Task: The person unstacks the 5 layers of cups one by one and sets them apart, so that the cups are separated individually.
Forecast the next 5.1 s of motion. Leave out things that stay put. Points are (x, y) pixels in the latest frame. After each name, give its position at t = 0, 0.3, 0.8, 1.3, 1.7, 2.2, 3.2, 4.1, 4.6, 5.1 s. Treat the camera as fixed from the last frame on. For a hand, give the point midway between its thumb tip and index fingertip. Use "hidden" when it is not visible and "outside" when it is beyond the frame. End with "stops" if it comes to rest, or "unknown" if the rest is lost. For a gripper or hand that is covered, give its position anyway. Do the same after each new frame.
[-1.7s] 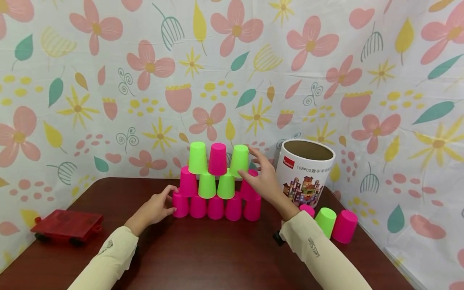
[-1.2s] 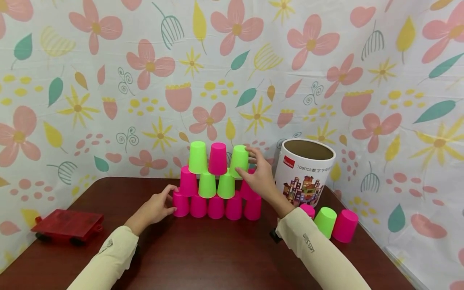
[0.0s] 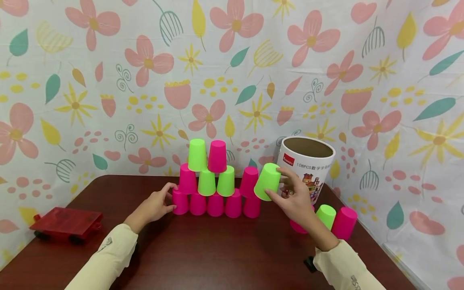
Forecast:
green plastic cup: (268, 181) (277, 196) (292, 211) (307, 224) (321, 234) (345, 236) (357, 240) stops
right hand: (279, 181) (290, 196) (302, 208) (320, 223) (334, 230) (358, 235) (370, 238) (370, 225) (348, 211) (317, 202)

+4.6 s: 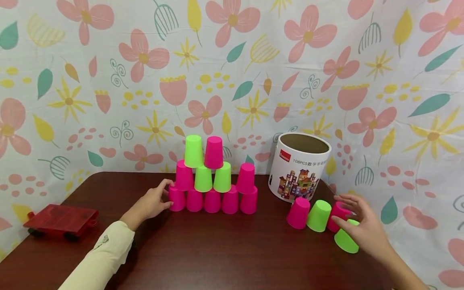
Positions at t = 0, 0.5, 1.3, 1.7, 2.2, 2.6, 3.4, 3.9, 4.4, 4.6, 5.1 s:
pink plastic cup: (214, 152) (214, 152) (214, 152) (214, 152) (214, 152) (214, 152) (216, 154) (224, 160) (239, 180) (247, 192) (270, 210)
right hand: (344, 207) (312, 198) (270, 184) (254, 175) (235, 159) (225, 151) (225, 150) (233, 157) (250, 178) (259, 187) (281, 207)

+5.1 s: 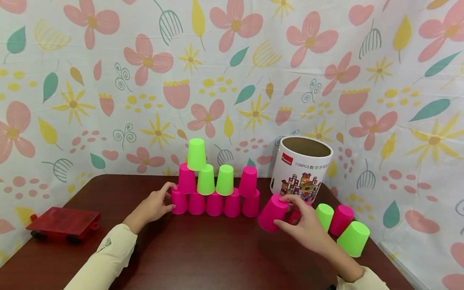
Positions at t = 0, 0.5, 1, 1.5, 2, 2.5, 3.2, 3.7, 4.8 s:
pink plastic cup: (273, 213) (305, 229) (325, 236) (330, 237) (328, 236) (329, 236) (326, 230) stops
right hand: (284, 210) (316, 224) (334, 231) (341, 233) (340, 232) (342, 228) (290, 214) (262, 198) (215, 160)

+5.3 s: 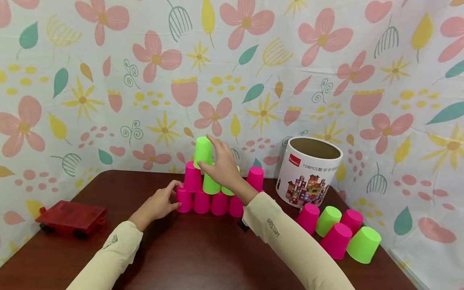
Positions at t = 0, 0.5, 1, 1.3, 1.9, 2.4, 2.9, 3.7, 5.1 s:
green plastic cup: (203, 152) (204, 153) (208, 160) (217, 174) (245, 203) (269, 221) (296, 232) (305, 237) (313, 238)
right hand: (210, 149) (211, 148) (216, 157) (227, 172) (256, 201) (280, 219) (305, 230) (317, 235) (311, 228)

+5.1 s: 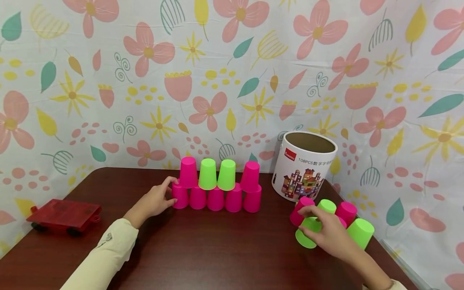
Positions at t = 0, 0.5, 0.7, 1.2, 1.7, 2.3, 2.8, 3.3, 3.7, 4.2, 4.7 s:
pink plastic cup: (249, 176) (249, 176) (249, 176) (249, 176) (250, 177) (250, 177) (256, 180) (264, 190) (268, 198) (277, 200) (279, 200)
right hand: (306, 222) (303, 219) (296, 214) (274, 198) (261, 177) (258, 174) (266, 176) (274, 187) (278, 195) (288, 196) (291, 197)

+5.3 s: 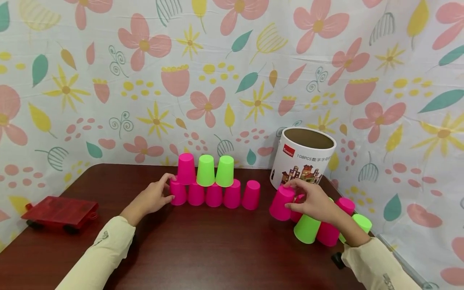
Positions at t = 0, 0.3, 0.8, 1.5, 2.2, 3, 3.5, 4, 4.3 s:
right hand: (292, 197) (293, 197) (295, 195) (295, 200) (293, 201) (294, 202) (291, 197) (282, 178) (271, 173)

